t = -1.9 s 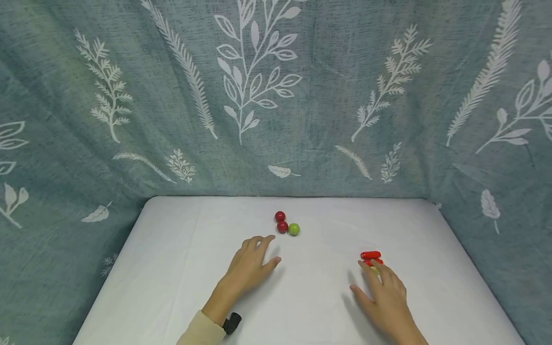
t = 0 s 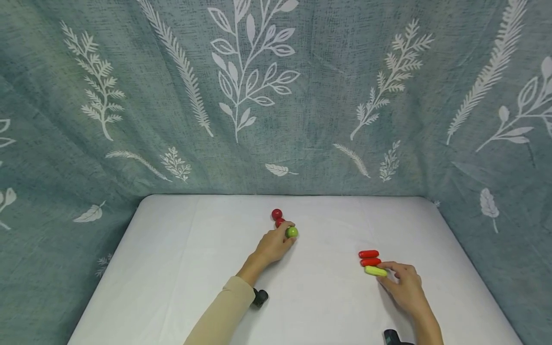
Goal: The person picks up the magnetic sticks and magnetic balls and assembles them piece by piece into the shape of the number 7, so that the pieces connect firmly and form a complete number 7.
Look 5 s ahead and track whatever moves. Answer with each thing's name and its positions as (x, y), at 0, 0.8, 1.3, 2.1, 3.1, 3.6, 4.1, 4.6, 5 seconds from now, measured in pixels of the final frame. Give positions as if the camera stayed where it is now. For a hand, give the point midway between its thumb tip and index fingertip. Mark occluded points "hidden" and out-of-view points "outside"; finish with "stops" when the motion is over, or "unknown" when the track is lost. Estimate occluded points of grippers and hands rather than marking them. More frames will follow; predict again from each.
green magnetic ball: (292, 233) (293, 240) (280, 249) (243, 261) (235, 262) stops
lime green magnetic stick: (376, 271) (375, 273) (346, 270) (305, 261) (262, 259) (254, 261) stops
left hand: (300, 230) (300, 237) (289, 246) (254, 257) (246, 259) stops
right hand: (382, 268) (380, 270) (352, 266) (312, 258) (271, 257) (263, 259) (262, 260) (262, 260) (266, 252)

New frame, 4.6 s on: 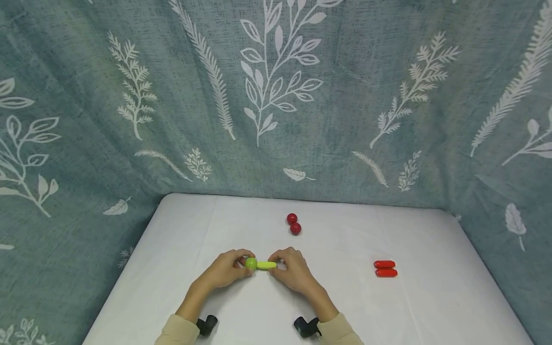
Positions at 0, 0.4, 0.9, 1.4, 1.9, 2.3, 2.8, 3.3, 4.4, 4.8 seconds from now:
red magnetic ball: (295, 229) (295, 229) (295, 229) (296, 228) (296, 228) (296, 229) (294, 247) (289, 261) (282, 265) (282, 266)
right hand: (276, 263) (281, 255) (302, 227) (302, 226) (302, 227) (303, 227) (300, 245) (296, 259) stops

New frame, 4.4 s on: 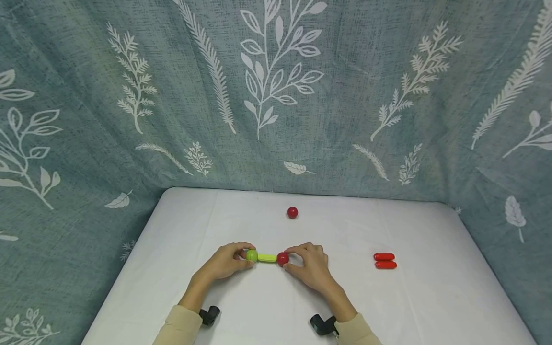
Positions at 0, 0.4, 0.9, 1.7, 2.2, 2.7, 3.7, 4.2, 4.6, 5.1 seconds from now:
red magnetic stick: (386, 265) (386, 265) (386, 265) (386, 265) (386, 265) (387, 267) (362, 273) (334, 276) (302, 279) (272, 285)
right hand: (291, 256) (294, 255) (310, 254) (358, 255) (384, 257) (388, 263) (363, 269) (337, 274) (307, 277) (277, 282)

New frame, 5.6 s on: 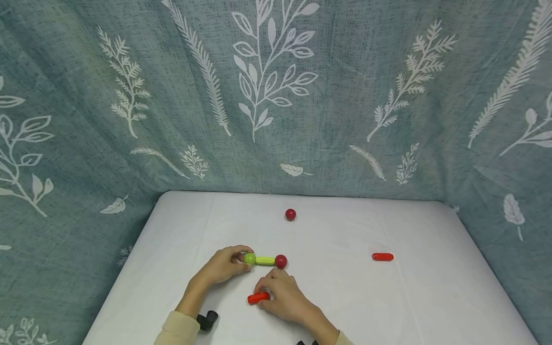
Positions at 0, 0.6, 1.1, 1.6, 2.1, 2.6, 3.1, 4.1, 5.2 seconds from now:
red magnetic stick: (383, 257) (383, 257) (383, 257) (383, 257) (383, 257) (383, 257) (383, 257) (383, 256) (369, 259)
right hand: (264, 295) (264, 295) (264, 295) (266, 292) (297, 277) (334, 269) (365, 261) (385, 252) (370, 257)

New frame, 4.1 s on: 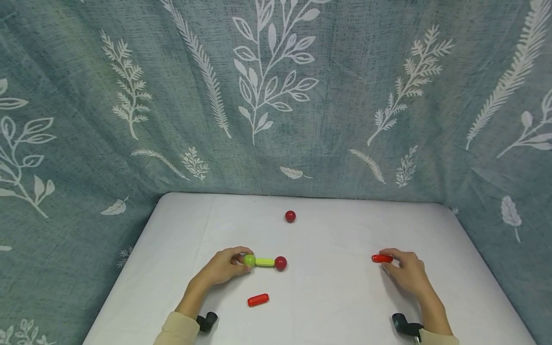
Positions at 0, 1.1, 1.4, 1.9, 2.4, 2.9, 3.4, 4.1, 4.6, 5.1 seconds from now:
red magnetic stick: (382, 259) (369, 261) (355, 265) (333, 267) (315, 268) (299, 273) (286, 279) (280, 281) stops
right hand: (384, 254) (370, 260) (357, 264) (337, 265) (318, 266) (304, 269) (293, 277) (286, 278) stops

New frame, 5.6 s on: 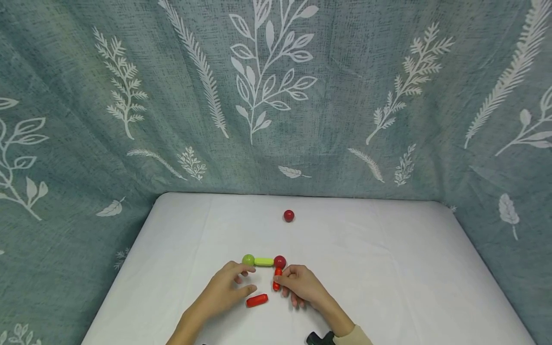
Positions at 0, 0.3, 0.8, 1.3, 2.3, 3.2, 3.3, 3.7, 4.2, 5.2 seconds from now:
red magnetic stick: (257, 300) (257, 300) (258, 299) (258, 300) (271, 306) (270, 304) (267, 301) (256, 300) (255, 306) (256, 305)
left hand: (263, 275) (269, 292) (270, 295) (270, 297) (279, 301) (280, 298) (276, 298) (267, 297) stops

